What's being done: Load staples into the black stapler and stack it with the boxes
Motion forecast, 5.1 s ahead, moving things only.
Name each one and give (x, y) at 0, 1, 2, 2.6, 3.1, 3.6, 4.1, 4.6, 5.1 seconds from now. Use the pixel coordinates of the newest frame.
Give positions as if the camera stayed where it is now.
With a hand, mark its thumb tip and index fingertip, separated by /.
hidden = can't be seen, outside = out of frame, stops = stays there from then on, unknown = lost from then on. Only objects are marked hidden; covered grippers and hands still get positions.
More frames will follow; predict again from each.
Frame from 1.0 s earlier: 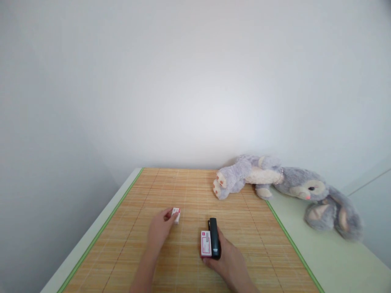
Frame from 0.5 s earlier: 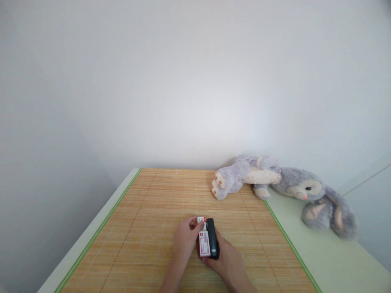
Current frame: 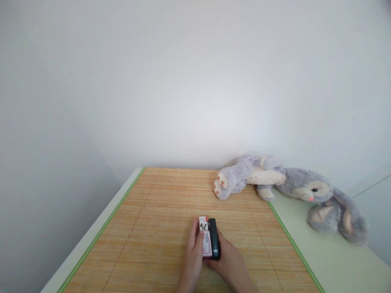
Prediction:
black stapler: (214, 238) (261, 233) stops
small white box with black picture: (203, 224) (246, 221) stops
pink-bordered staple box: (207, 243) (254, 239) stops
left hand: (201, 230)/(198, 218) (245, 233)/(235, 213) (200, 245)/(196, 223) (201, 248)/(202, 231) unknown
right hand: (212, 261)/(213, 224) (263, 255)/(255, 232) (225, 256)/(222, 242) (214, 248)/(216, 228) stops

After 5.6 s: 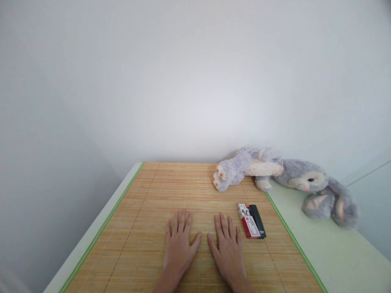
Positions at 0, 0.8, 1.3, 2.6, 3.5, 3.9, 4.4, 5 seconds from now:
black stapler: (257, 221) (257, 221) (257, 221) (223, 224) (223, 226) (222, 227) (223, 226) (212, 228)
small white box with black picture: (244, 211) (244, 211) (244, 211) (215, 211) (203, 209) stops
white and red sliding staple box: hidden hidden hidden hidden (198, 231) (198, 231) (199, 230) (206, 251)
pink-bordered staple box: (251, 226) (251, 226) (251, 226) (215, 227) (181, 208) (178, 205) stops
pink-bordered staple box: hidden hidden hidden hidden hidden (175, 232) (172, 222) (172, 222)
left hand: (196, 234)/(192, 214) (197, 236)/(193, 215) (196, 235)/(193, 214) (216, 228)/(211, 214) (181, 209)/(179, 202) (176, 231)/(174, 222) (199, 230)/(202, 222) (205, 258)/(206, 237)

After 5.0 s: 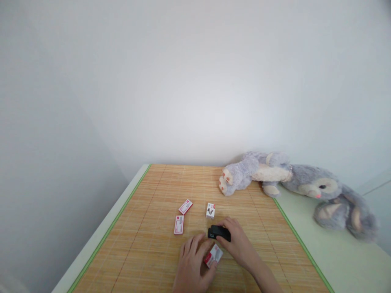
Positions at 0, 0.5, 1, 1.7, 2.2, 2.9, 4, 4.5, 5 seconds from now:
white and red sliding staple box: (213, 256) (214, 257) (213, 257) (211, 253) (212, 251) (204, 251) (202, 252) (213, 252) (211, 253)
left hand: (212, 263)/(214, 242) (206, 258)/(205, 235) (206, 274)/(203, 248) (204, 266)/(206, 245) (201, 264)/(200, 238) (202, 261)/(201, 240) (203, 262)/(202, 249) (204, 263)/(205, 248) (211, 265)/(209, 238)
right hand: (223, 238)/(217, 231) (228, 231)/(226, 220) (241, 243)/(237, 243) (222, 261)/(221, 249) (223, 250)/(218, 235) (203, 231)/(203, 234) (209, 254)/(204, 254) (227, 263)/(222, 252) (225, 254)/(220, 237)

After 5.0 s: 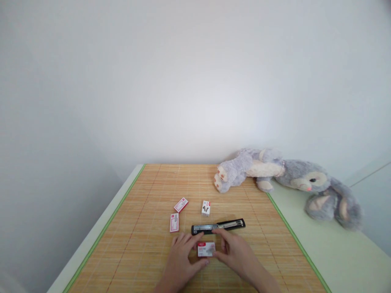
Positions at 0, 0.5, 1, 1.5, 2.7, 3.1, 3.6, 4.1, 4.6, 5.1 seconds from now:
black stapler: (218, 227) (217, 225) (199, 226) (203, 228) (222, 219) (211, 216) (204, 226) (183, 227) (162, 227) (161, 225)
small white box with black picture: (206, 208) (206, 208) (206, 208) (206, 208) (206, 208) (198, 213) (197, 214) (177, 216) (158, 215) (157, 214)
white and red sliding staple box: (206, 249) (207, 247) (206, 248) (200, 252) (187, 225) (194, 230) (195, 229) (177, 233) (156, 230) (155, 228)
pink-bordered staple box: (181, 204) (181, 204) (181, 204) (181, 204) (187, 206) (191, 210) (190, 210) (169, 213) (152, 212) (150, 211)
pink-bordered staple box: (174, 222) (174, 222) (174, 222) (174, 222) hidden hidden (185, 220) (164, 226) (144, 226) (143, 225)
left hand: (207, 260)/(205, 235) (209, 254)/(205, 232) (211, 255)/(206, 237) (201, 256)/(201, 245) (188, 227)/(186, 209) (194, 232)/(192, 212) (193, 226)/(196, 211) (172, 231)/(175, 215) (151, 229)/(155, 214) (150, 228)/(153, 213)
right hand: (220, 250)/(215, 233) (233, 223)/(233, 217) (197, 232)/(203, 225) (206, 233)/(206, 228) (220, 219)/(222, 200) (206, 217)/(203, 207) (209, 237)/(205, 225) (186, 247)/(184, 233) (161, 250)/(165, 228) (159, 245)/(164, 225)

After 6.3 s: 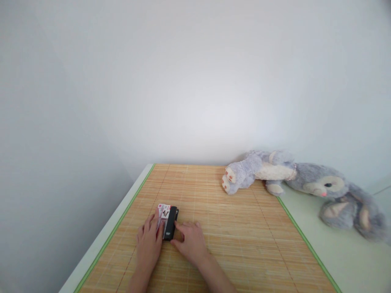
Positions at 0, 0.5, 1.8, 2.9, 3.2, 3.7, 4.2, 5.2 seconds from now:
left hand: (163, 225)/(161, 211) (187, 237)/(189, 221) (212, 233)/(208, 214) stops
right hand: (172, 242)/(174, 224) (213, 236)/(213, 216) unknown

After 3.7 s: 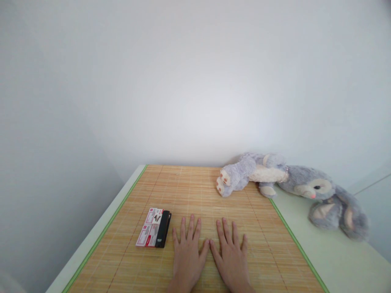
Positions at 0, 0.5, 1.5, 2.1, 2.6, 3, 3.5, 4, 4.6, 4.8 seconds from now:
black stapler: (163, 229) (163, 229) (163, 229) (163, 229) (163, 229) (181, 215) (206, 221) (216, 220) stops
white and red sliding staple box: (152, 235) (152, 235) (152, 235) (152, 235) (152, 235) (152, 235) (152, 235) (152, 235) (155, 234) (161, 239)
left hand: (205, 240)/(201, 219) (204, 239)/(202, 220) (205, 239)/(202, 220) (205, 240)/(202, 221) (209, 257)/(211, 235) (211, 271)/(217, 252) (209, 248)/(204, 228) (205, 246)/(205, 226) (168, 241)/(169, 225) (160, 246)/(162, 234)

